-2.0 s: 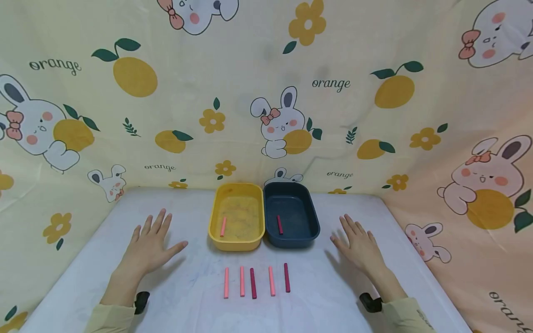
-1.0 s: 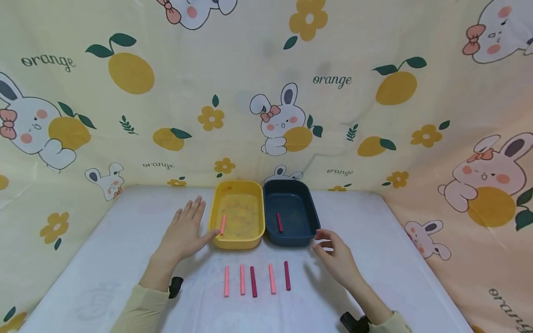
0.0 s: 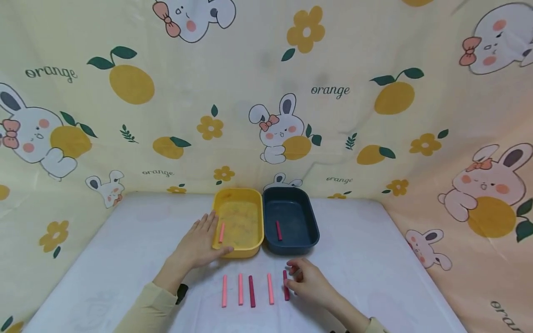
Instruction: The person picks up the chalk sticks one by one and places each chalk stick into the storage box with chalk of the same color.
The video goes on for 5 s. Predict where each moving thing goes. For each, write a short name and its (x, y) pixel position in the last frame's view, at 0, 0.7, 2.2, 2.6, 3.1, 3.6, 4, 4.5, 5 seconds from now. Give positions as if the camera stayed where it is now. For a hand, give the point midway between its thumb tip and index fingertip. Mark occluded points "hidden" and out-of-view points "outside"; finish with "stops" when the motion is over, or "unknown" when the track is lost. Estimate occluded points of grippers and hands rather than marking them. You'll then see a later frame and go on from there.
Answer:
dark red chalk stick: (286, 285) (287, 285) (286, 283) (287, 269) (293, 247) (295, 229) (293, 225) (288, 224) (287, 227)
right hand: (290, 275) (285, 278) (287, 275) (289, 261) (296, 239) (298, 221) (296, 217) (291, 216) (290, 221)

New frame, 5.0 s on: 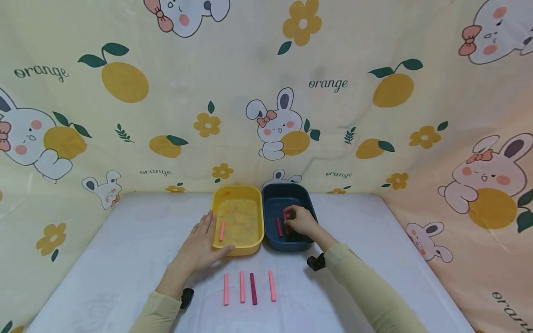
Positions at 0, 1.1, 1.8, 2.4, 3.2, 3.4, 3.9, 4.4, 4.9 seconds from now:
right hand: (290, 217) (290, 222) (289, 215) (284, 234) (273, 274) stops

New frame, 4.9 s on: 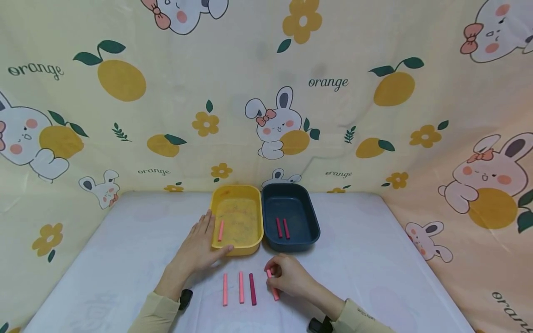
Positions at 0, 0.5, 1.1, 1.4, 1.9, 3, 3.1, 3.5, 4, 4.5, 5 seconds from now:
pink chalk stick: (272, 285) (270, 279) (263, 251) (256, 240) (242, 223) (227, 231) stops
right hand: (271, 278) (271, 269) (268, 241) (261, 230) (248, 214) (231, 221) (231, 222) (233, 223) (233, 223) (234, 220) (238, 215)

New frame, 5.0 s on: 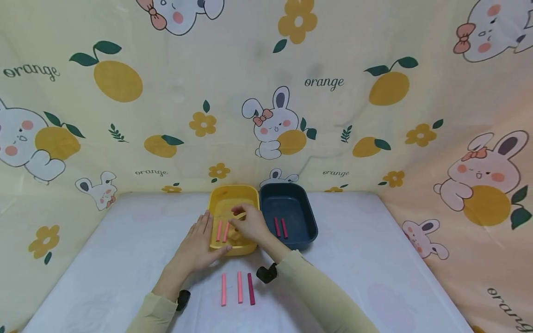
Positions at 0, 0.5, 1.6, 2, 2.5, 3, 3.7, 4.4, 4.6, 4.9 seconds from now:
dark red chalk stick: (251, 289) (251, 289) (251, 289) (251, 288) (251, 289) (252, 288) (254, 283) (263, 262) (268, 254) (275, 243)
right hand: (236, 215) (246, 226) (251, 279) (250, 283) (248, 284) (251, 284) (253, 278) (265, 254) (270, 246) (276, 235)

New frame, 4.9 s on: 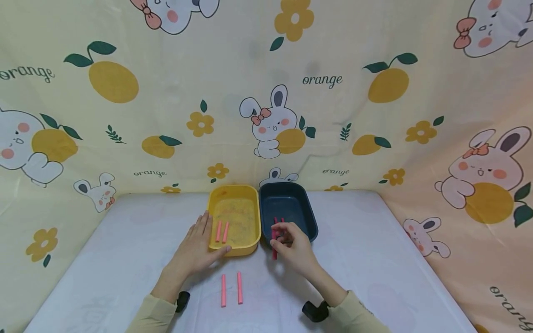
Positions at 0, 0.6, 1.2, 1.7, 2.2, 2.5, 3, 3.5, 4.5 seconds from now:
dark red chalk stick: (275, 243) (278, 223) (274, 218) (270, 221) (268, 223) (266, 225) (266, 226) (266, 227) hidden
right hand: (276, 235) (282, 213) (278, 209) (274, 212) (272, 215) (270, 217) (270, 218) (273, 216) (264, 222)

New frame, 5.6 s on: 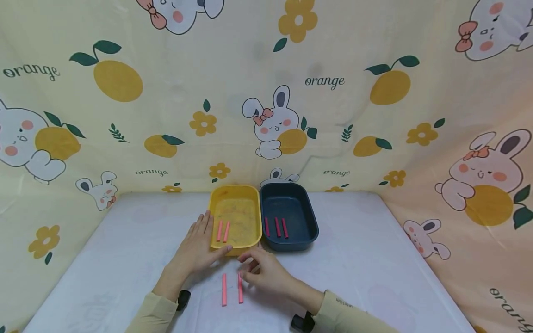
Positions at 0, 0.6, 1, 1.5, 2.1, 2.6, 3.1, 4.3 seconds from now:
pink chalk stick: (241, 288) (241, 288) (240, 287) (238, 287) (238, 287) (239, 287) (240, 284) (241, 247)
right hand: (245, 268) (241, 279) (240, 281) (237, 283) (236, 283) (238, 281) (239, 277) (245, 238)

